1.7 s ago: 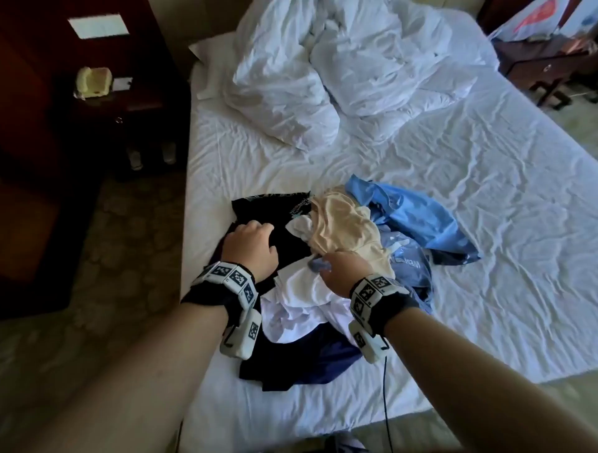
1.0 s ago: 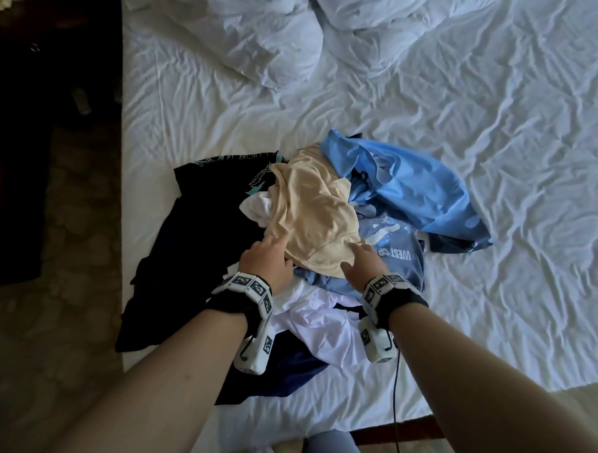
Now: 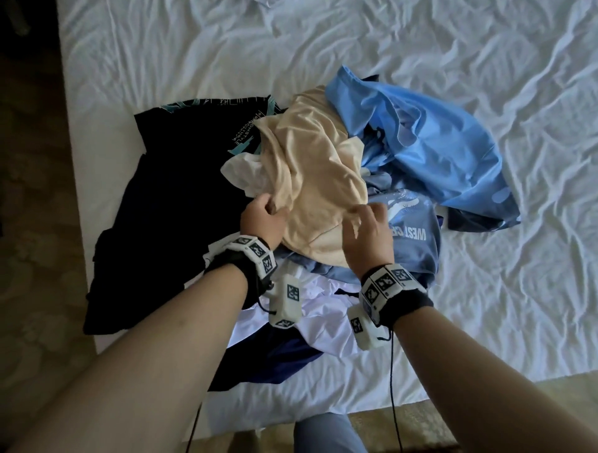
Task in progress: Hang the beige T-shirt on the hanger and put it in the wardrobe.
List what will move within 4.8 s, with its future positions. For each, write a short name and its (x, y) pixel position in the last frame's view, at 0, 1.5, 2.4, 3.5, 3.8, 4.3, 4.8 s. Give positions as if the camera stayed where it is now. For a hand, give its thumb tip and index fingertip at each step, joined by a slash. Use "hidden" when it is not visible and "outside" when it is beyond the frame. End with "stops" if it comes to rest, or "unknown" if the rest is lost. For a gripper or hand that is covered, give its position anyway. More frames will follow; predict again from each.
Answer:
beige T-shirt: (316, 177) (362, 187) (267, 245) (125, 296) (140, 313) (95, 369) hidden
left hand: (285, 208)/(276, 216) (320, 176)/(315, 177) outside outside outside outside unknown
right hand: (346, 218)/(347, 213) (435, 212)/(427, 214) (411, 159)/(383, 149) (300, 194)/(254, 158) (269, 239)/(218, 221) (179, 236)/(142, 240) unknown

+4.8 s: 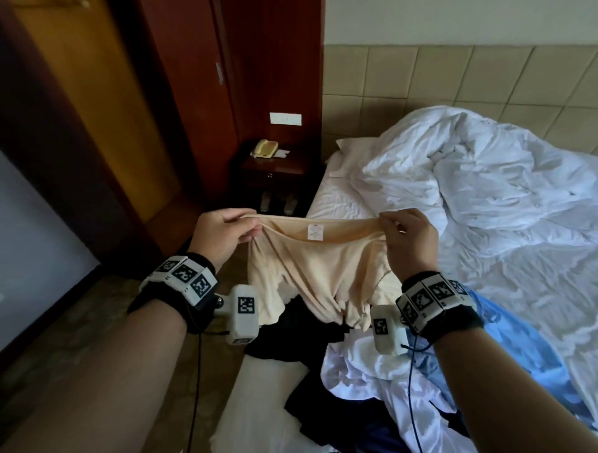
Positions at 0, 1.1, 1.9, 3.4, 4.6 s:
beige T-shirt: (320, 269) (71, 384) outside hidden hidden
left hand: (252, 220)/(256, 213) outside outside unknown
right hand: (384, 221)/(379, 217) (116, 276)/(109, 281) outside outside unknown

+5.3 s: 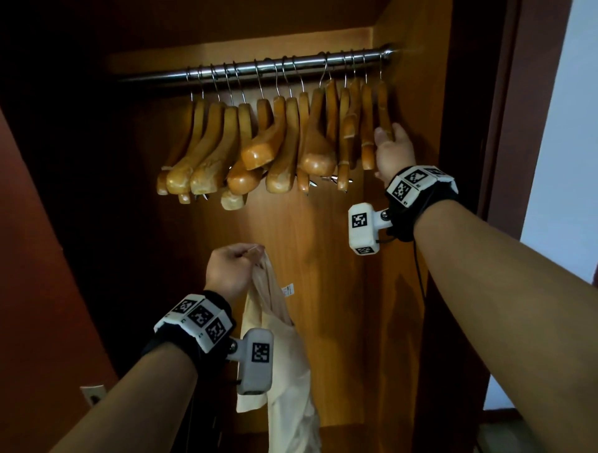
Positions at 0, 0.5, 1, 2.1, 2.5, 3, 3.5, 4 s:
beige T-shirt: (284, 360) (291, 363) (296, 382) outside outside outside outside outside
wooden hanger: (384, 107) (383, 80) (388, 77) (388, 389) (401, 436) (424, 450) outside outside
left hand: (257, 247)/(264, 248) (269, 243)/(276, 244) (272, 243)/(276, 245) (281, 325)/(283, 333) (287, 326)/(292, 330) (311, 339)/(314, 347) (323, 348)/(329, 357) (285, 331)/(292, 328)
right hand: (378, 129)/(393, 123) (384, 117)/(398, 108) (398, 142)/(420, 124) (378, 372)/(382, 366) (393, 378)/(406, 336) (403, 383)/(391, 384) (448, 340)/(424, 323) (458, 284)/(430, 262)

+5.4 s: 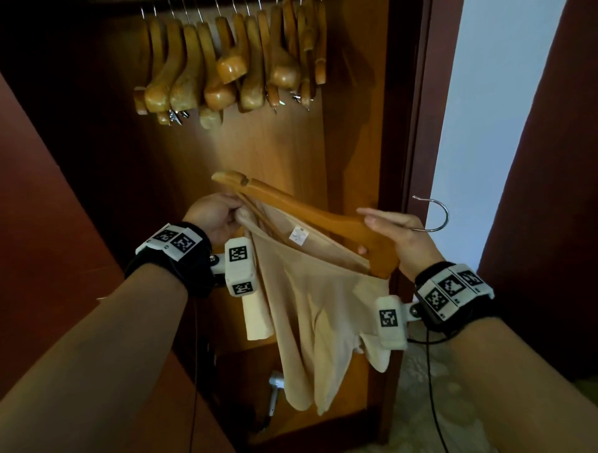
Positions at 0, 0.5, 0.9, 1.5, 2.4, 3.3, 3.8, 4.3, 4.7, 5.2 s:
beige T-shirt: (313, 304) (330, 332) (344, 334) (348, 336) (349, 337) (350, 350) (355, 333) (354, 337) (352, 342) (355, 353)
wooden hanger: (369, 238) (392, 265) (397, 264) (394, 266) (391, 269) (389, 268) (369, 270) (368, 239) (365, 231) (371, 226)
left hand: (243, 203)/(253, 201) (234, 226)/(247, 216) (239, 228)/(248, 219) (241, 235)/(249, 230) (239, 237)/(250, 236) (245, 241)/(253, 238) (269, 219)/(275, 214) (312, 228)/(313, 225) (318, 242)/(313, 247) (311, 245)/(314, 248)
right hand: (366, 217)/(354, 207) (391, 247)/(377, 242) (382, 246)/(373, 243) (379, 245)/(370, 244) (375, 246)/(365, 245) (368, 243)/(358, 242) (355, 254)/(349, 251) (353, 220)/(349, 220) (358, 207)/(359, 204) (384, 233)/(391, 207)

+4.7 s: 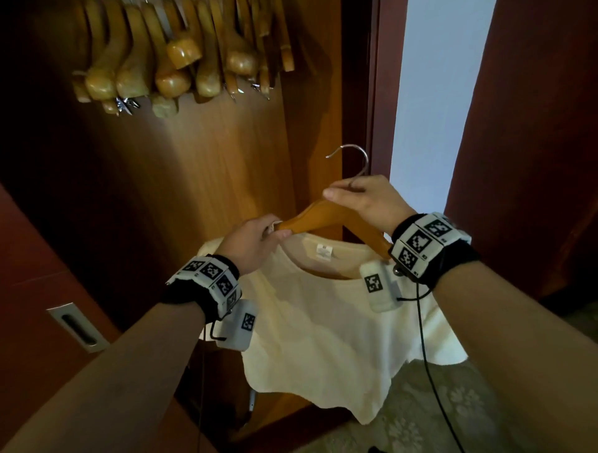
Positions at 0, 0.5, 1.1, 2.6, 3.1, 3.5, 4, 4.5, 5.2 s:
beige T-shirt: (325, 322) (328, 332) (349, 334) (368, 346) (326, 337) (335, 335) (341, 328) (329, 318) (331, 320)
wooden hanger: (332, 215) (337, 210) (360, 242) (372, 238) (340, 233) (354, 224) (370, 212) (368, 206) (338, 197)
left hand: (287, 229)/(282, 235) (280, 233)/(283, 235) (306, 246)/(315, 255) (300, 262)/(303, 262) (259, 252)/(264, 246) (270, 255)/(270, 254) (268, 250)/(261, 245) (259, 254)/(244, 243) (312, 215)/(307, 216)
right hand: (323, 191)/(324, 189) (349, 215)/(355, 191) (372, 249)/(374, 227) (398, 261)/(407, 229) (361, 256)/(369, 226) (377, 249)/(388, 215) (392, 239)/(403, 205) (389, 236)/(400, 204) (365, 221)/(377, 189)

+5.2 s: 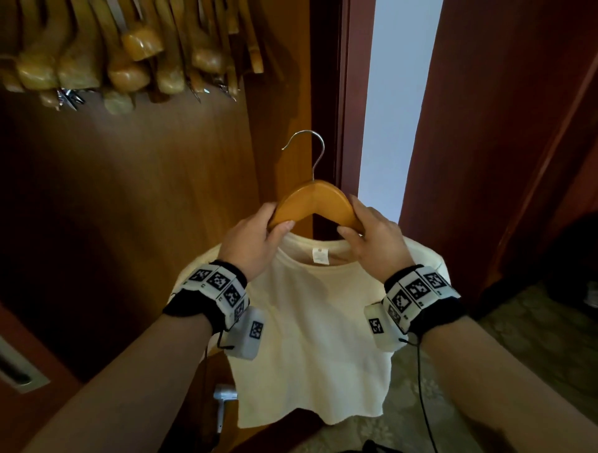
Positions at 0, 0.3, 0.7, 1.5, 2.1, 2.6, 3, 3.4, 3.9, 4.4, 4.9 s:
beige T-shirt: (313, 327) (290, 326) (274, 320) (277, 339) (319, 326) (348, 297) (367, 285) (351, 272) (336, 234) (315, 204) (276, 181)
wooden hanger: (315, 201) (304, 198) (276, 186) (282, 189) (335, 174) (356, 152) (351, 149) (336, 138) (323, 89) (308, 46) (274, 39)
left hand: (289, 220)/(284, 220) (277, 214)/(270, 215) (249, 204)/(246, 208) (238, 218)/(234, 196) (315, 183)/(307, 177) (335, 162)/(321, 137) (370, 156)/(326, 112) (359, 150)/(309, 114) (334, 94)/(304, 60) (324, 53)/(289, 12) (253, 48)/(243, 10)
right hand: (342, 225)/(351, 193) (336, 229)/(353, 197) (299, 212)/(309, 195) (302, 211)/(316, 206) (353, 199)/(366, 197) (391, 191)/(393, 192) (382, 182)/(380, 183) (379, 191)/(370, 162) (377, 171)/(378, 135) (349, 134)/(354, 103) (297, 105)/(305, 82)

